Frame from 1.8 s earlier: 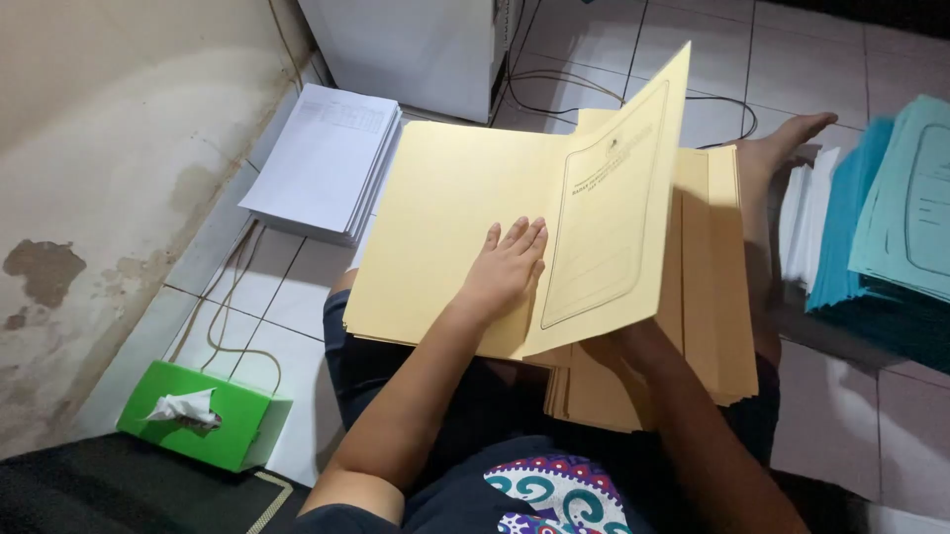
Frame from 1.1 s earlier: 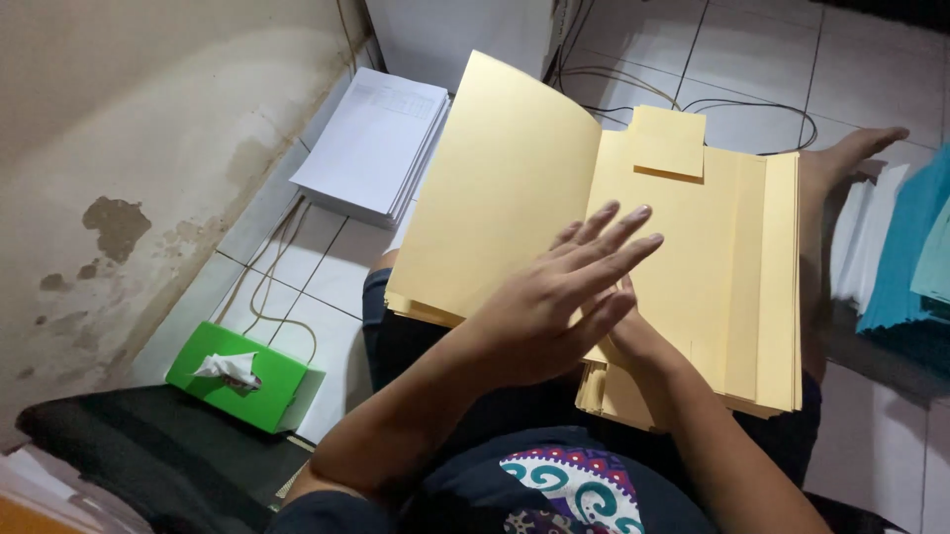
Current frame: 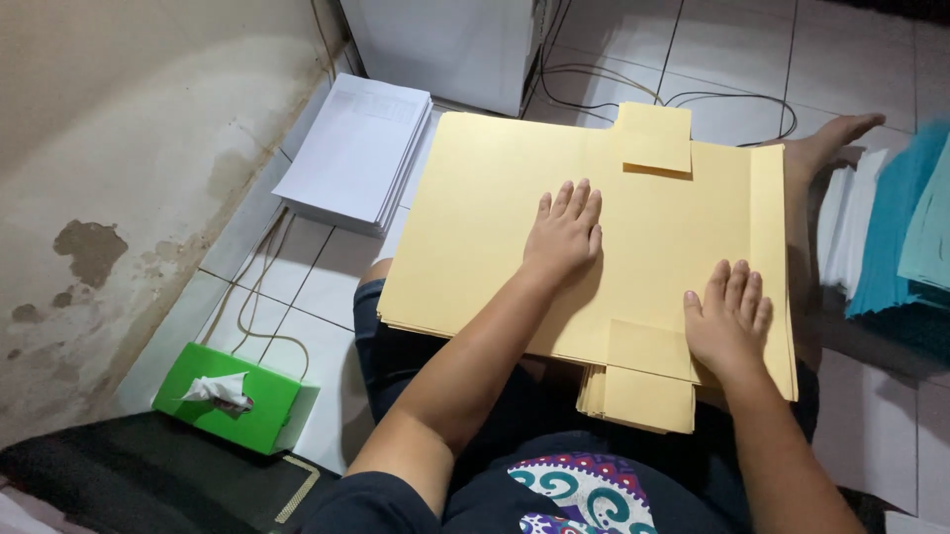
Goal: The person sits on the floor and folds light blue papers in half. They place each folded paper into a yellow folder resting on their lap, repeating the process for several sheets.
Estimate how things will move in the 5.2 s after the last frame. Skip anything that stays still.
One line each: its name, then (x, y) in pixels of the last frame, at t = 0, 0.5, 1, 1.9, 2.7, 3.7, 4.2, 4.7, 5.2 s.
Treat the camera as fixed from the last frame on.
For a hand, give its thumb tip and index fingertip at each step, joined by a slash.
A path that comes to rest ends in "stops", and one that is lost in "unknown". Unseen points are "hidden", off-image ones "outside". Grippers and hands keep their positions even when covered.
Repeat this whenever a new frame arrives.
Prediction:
left hand: (599, 231)/(598, 197) (600, 228)/(597, 190) (610, 224)/(591, 182) (601, 217)/(594, 184) (597, 219)/(596, 189) (595, 211)/(580, 176) (603, 293)/(591, 251) (606, 156)/(590, 126) (593, 229)/(583, 192)
right hand: (690, 293)/(724, 267) (712, 232)/(732, 198) (715, 228)/(733, 198) (654, 377)/(674, 286) (620, 183)/(648, 147) (706, 255)/(751, 224) (713, 259)/(758, 229) stops

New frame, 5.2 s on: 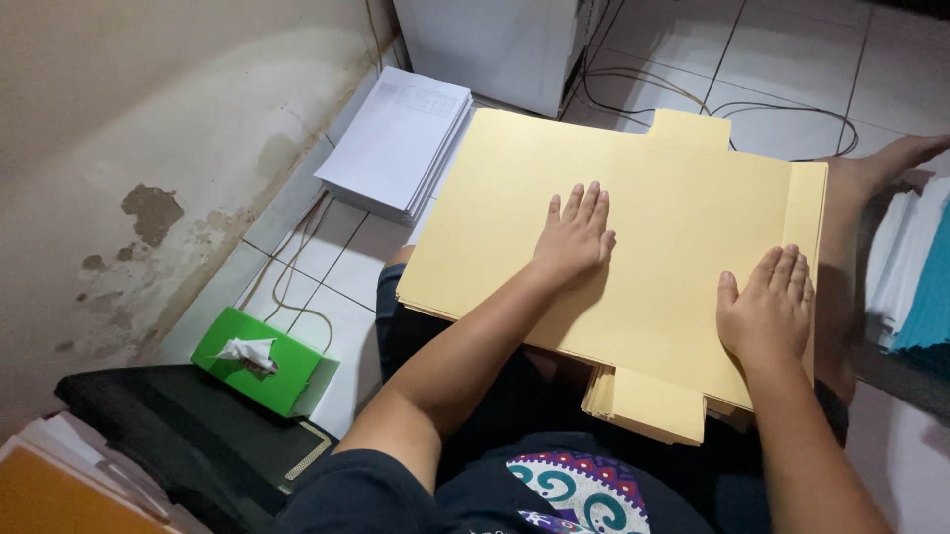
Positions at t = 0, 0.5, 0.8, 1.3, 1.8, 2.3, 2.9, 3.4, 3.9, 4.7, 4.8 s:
yellow folder: (620, 249) (617, 253) (621, 241) (610, 245) (620, 248) (628, 236) (621, 252) (609, 254) (601, 237) (604, 234) (614, 235)
stack of yellow folders: (600, 398) (600, 398) (600, 398) (600, 398) (600, 398) (600, 398) (600, 398) (617, 263) (613, 253) (598, 246) (601, 244)
left hand: (610, 230)/(604, 193) (585, 237)/(587, 198) (587, 234)/(581, 198) (593, 232)/(580, 190) (615, 229)/(614, 191) (675, 155)/(671, 127) (611, 288)/(614, 251) (442, 210)/(411, 200) (443, 216)/(422, 208) (456, 240)/(415, 220) (479, 251)/(443, 223)
right hand: (729, 276)/(782, 250) (605, 248)/(624, 207) (599, 172)/(620, 138) (733, 197)/(779, 176) (645, 337)/(681, 289) (688, 314)/(744, 280) (624, 299)/(663, 263) (805, 308)/(838, 300) (775, 311)/(781, 307) (632, 355)/(670, 297) (631, 355)/(672, 297)

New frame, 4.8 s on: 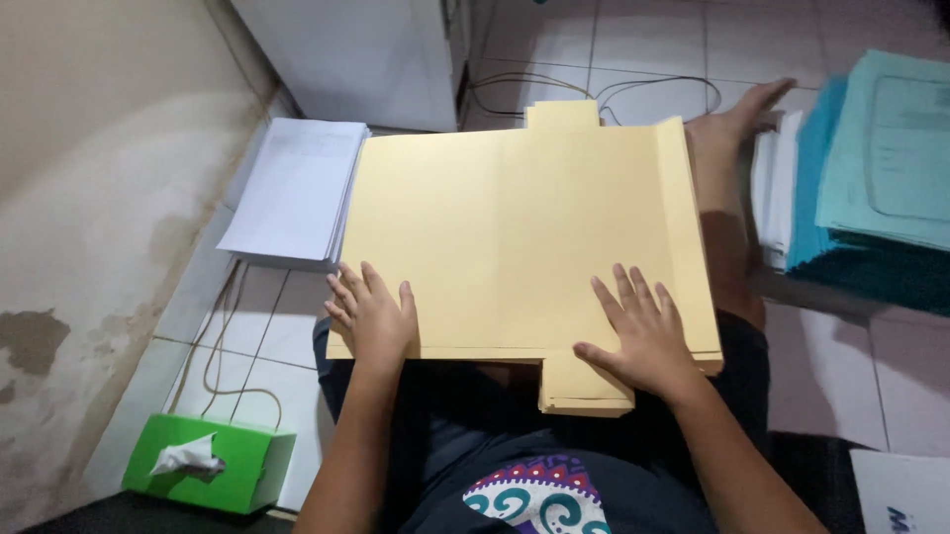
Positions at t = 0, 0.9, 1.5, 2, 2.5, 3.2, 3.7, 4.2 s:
yellow folder: (520, 245) (587, 230) (570, 236) (548, 233) (465, 247) stops
stack of yellow folders: (520, 249) (559, 241) (550, 244) (537, 243) (495, 255) stops
light blue printed folder: (891, 148) outside outside outside (675, 144) (549, 242) stops
left hand: (405, 286)/(363, 268) (611, 277)/(595, 230) (609, 262)/(582, 229) (612, 264)/(581, 231) (507, 242)/(515, 233) (509, 287)/(504, 242) stops
right hand: (572, 347)/(595, 282) (850, 217)/(897, 215) outside outside (723, 296)/(750, 247) (675, 324)/(688, 279) (679, 329)/(696, 286) (677, 330)/(692, 286)

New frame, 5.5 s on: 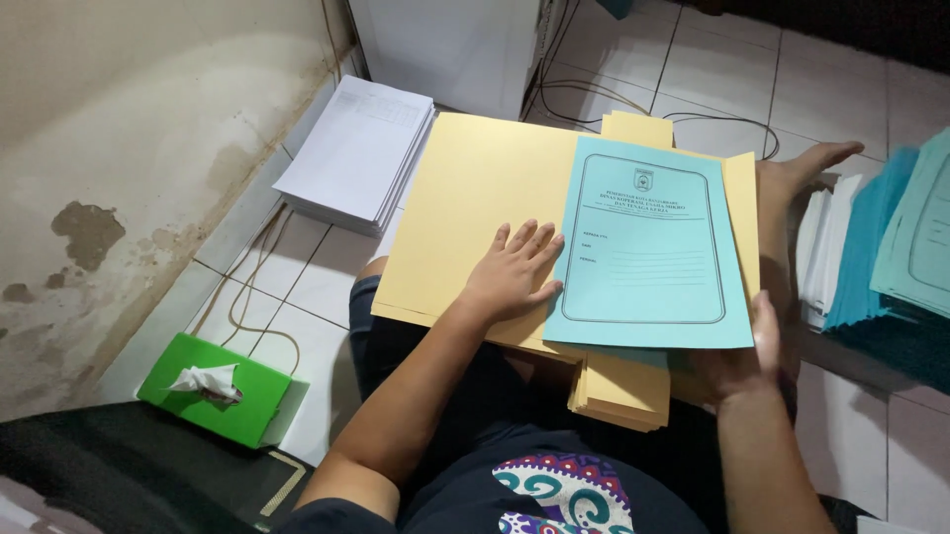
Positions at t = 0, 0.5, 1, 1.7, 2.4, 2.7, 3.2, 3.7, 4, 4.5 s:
light blue printed folder: (647, 245) (609, 240) (569, 233) (563, 246) (569, 242) stops
left hand: (561, 284)/(563, 238) (505, 246)/(533, 210) (568, 253)/(569, 214) (579, 240)/(586, 211) (594, 241)/(579, 199) (596, 240)/(578, 198) (595, 237)/(576, 195) (595, 239)/(574, 196) (593, 238)/(574, 195) (594, 228)/(578, 191)
right hand: (766, 296)/(717, 289) (562, 284)/(573, 255) (533, 304)/(550, 264) (659, 319)/(690, 293) (672, 293)/(697, 259) (672, 277)/(699, 245) (676, 260)/(699, 231) (682, 192)/(706, 167) (681, 188)/(706, 163) (672, 293)/(696, 259)

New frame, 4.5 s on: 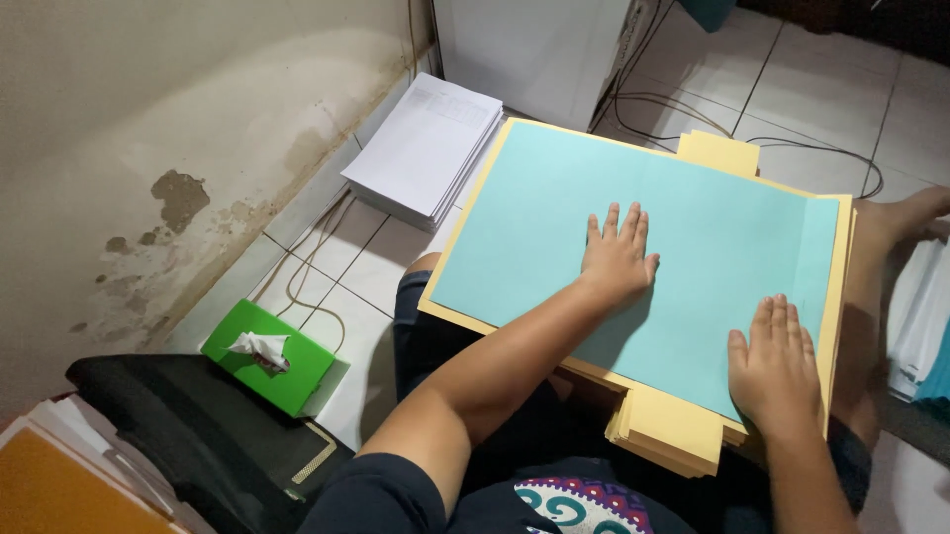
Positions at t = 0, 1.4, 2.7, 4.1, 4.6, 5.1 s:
light blue printed folder: (631, 267) (566, 233) stops
light blue printed folder: hidden outside outside outside outside (765, 268)
left hand: (655, 253)/(643, 212) outside outside outside outside (614, 261)/(618, 234)
right hand: (735, 333)/(767, 300) outside outside outside outside (799, 337)/(839, 303)

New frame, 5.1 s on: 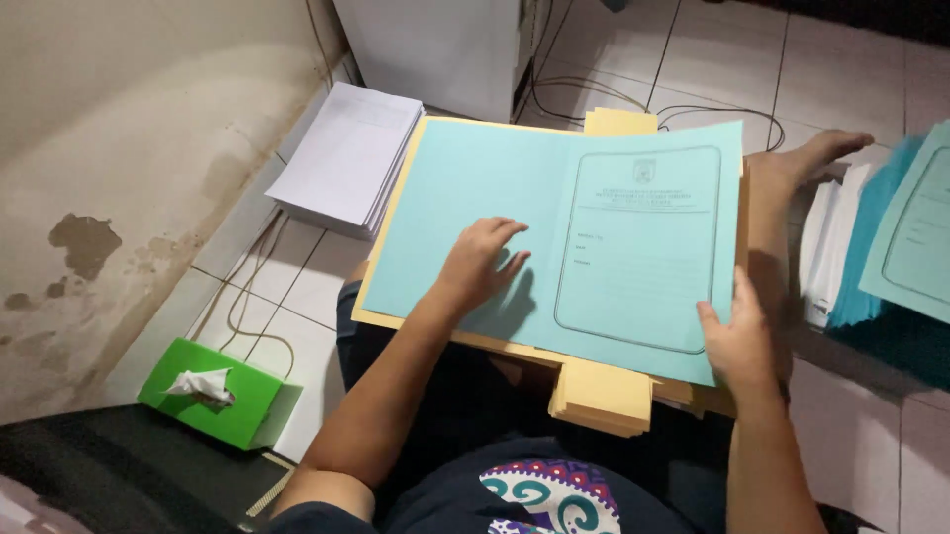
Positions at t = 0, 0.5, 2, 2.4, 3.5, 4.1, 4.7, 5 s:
light blue printed folder: (646, 249) (619, 251) (612, 253) (611, 211) (558, 239) (555, 238) stops
left hand: (528, 257)/(528, 230) (539, 301)/(542, 245) (537, 299)/(543, 248) (530, 272)/(545, 248) (563, 231)/(568, 208) (564, 242)/(565, 207) (585, 239)/(564, 200) (588, 242)/(563, 199)
right hand: (706, 305)/(738, 268) (681, 303)/(718, 268) (695, 280)/(691, 258) (554, 292)/(563, 249) (545, 292)/(556, 258) (676, 312)/(720, 286) (659, 310)/(690, 279) (661, 214)/(688, 190)

